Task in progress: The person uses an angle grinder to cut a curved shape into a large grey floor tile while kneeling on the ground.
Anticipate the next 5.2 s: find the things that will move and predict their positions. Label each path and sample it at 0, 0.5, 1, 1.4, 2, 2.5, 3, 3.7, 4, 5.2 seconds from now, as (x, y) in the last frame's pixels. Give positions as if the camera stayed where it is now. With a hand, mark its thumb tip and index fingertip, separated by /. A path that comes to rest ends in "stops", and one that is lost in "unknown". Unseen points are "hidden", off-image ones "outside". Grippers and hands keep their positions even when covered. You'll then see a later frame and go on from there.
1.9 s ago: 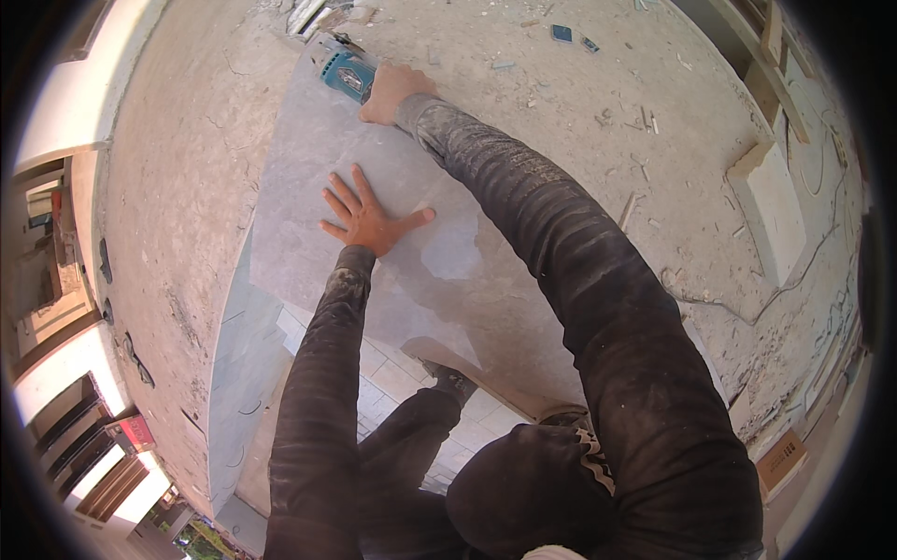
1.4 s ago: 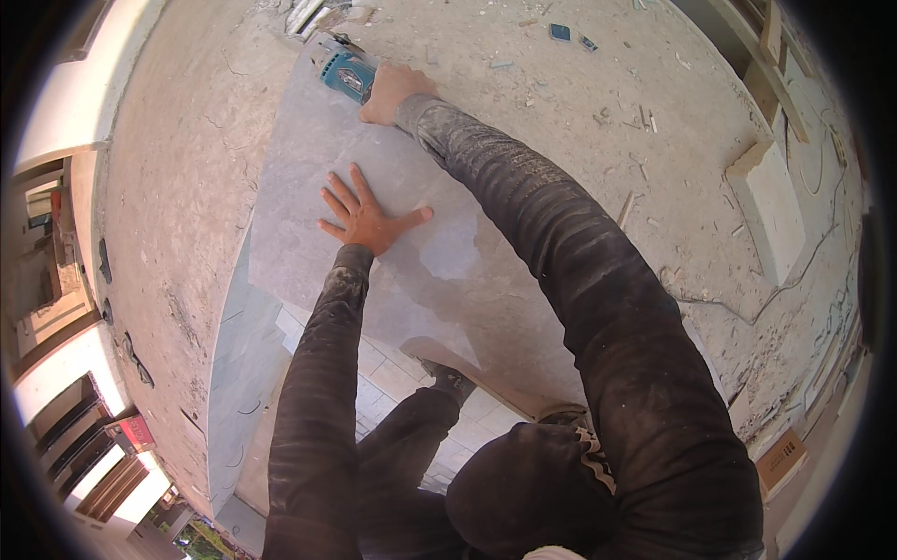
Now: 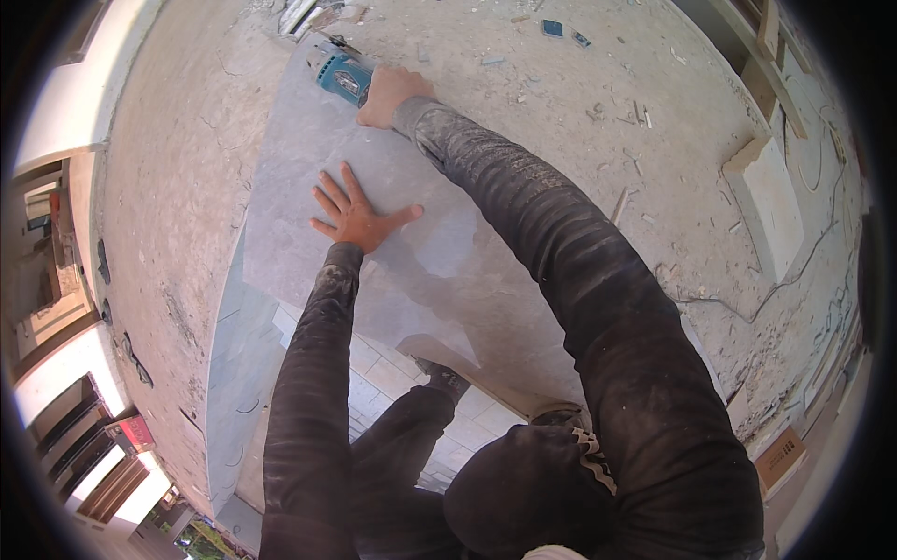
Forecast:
teal corded angle grinder: (346, 78) (349, 80) (350, 81) (351, 82) (355, 84) (358, 85) (360, 88) (365, 89) (369, 96) (375, 96)

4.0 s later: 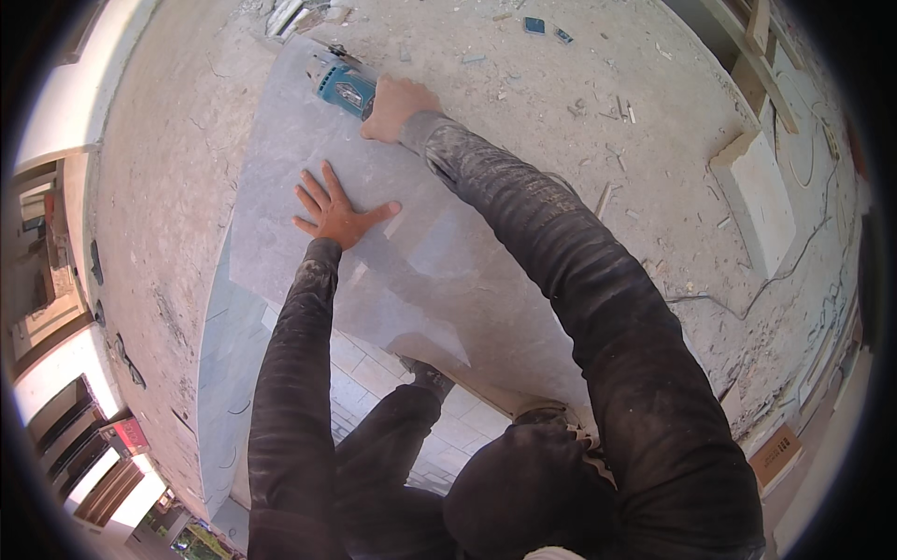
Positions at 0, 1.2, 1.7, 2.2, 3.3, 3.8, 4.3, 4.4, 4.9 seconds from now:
teal corded angle grinder: (349, 91) (354, 90) (356, 92) hidden (369, 99) (372, 101) (376, 104) (377, 105) (385, 108)

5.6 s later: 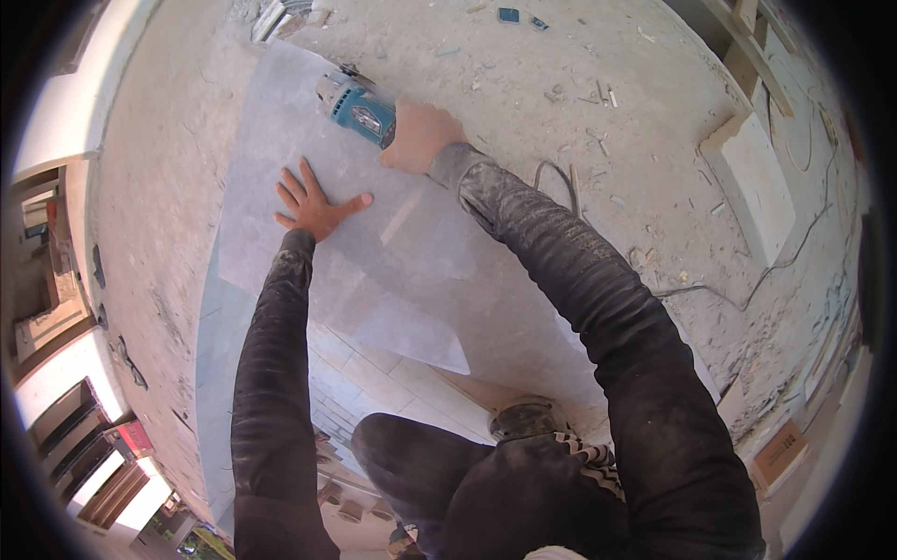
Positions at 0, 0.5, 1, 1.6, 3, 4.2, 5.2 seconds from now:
teal corded angle grinder: (364, 115) (369, 117) (372, 119) (378, 124) (392, 134) (405, 143) (415, 153)
right hand: (396, 153)/(408, 121) (400, 158)/(412, 125) (404, 160)/(417, 128) (409, 165)/(420, 132) (421, 178)/(433, 142) (435, 187)/(447, 153) (446, 197)/(459, 161)

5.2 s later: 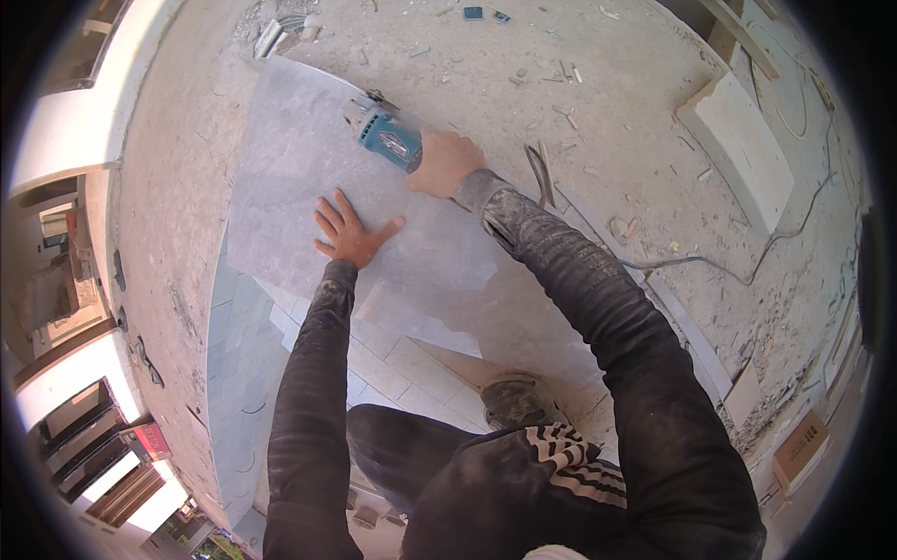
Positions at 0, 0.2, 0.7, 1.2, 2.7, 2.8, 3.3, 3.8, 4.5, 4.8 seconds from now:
teal corded angle grinder: (391, 140) (394, 143) (399, 145) (406, 149) (422, 160) (422, 160) (428, 164) (436, 170) (447, 178) (451, 182)
right hand: (420, 176)/(432, 145) (422, 179)/(435, 147) (429, 184)/(442, 153) (434, 188)/(445, 156) (452, 201)/(461, 169) (452, 202)/(463, 166) (458, 207)/(471, 173) (467, 212)/(477, 181) (478, 222)/(487, 189) (480, 225)/(492, 191)

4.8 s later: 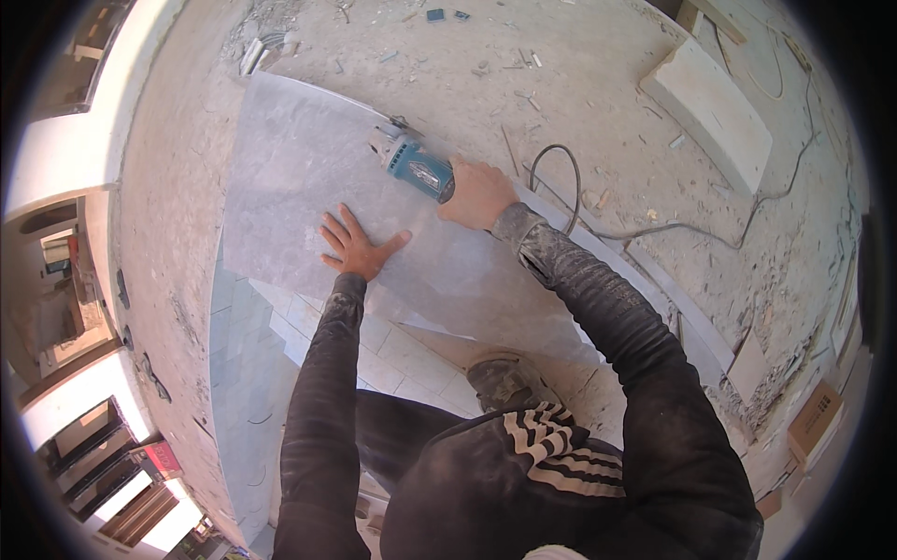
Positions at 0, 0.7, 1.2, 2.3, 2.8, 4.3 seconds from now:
teal corded angle grinder: (422, 169) (428, 173) (437, 179) (459, 193) (465, 197) (490, 211)
right hand: (452, 207)/(461, 175) (460, 213)/(468, 179) (470, 218)/(475, 176) (491, 229)/(497, 197) (499, 236)/(504, 198) (519, 251)/(522, 204)

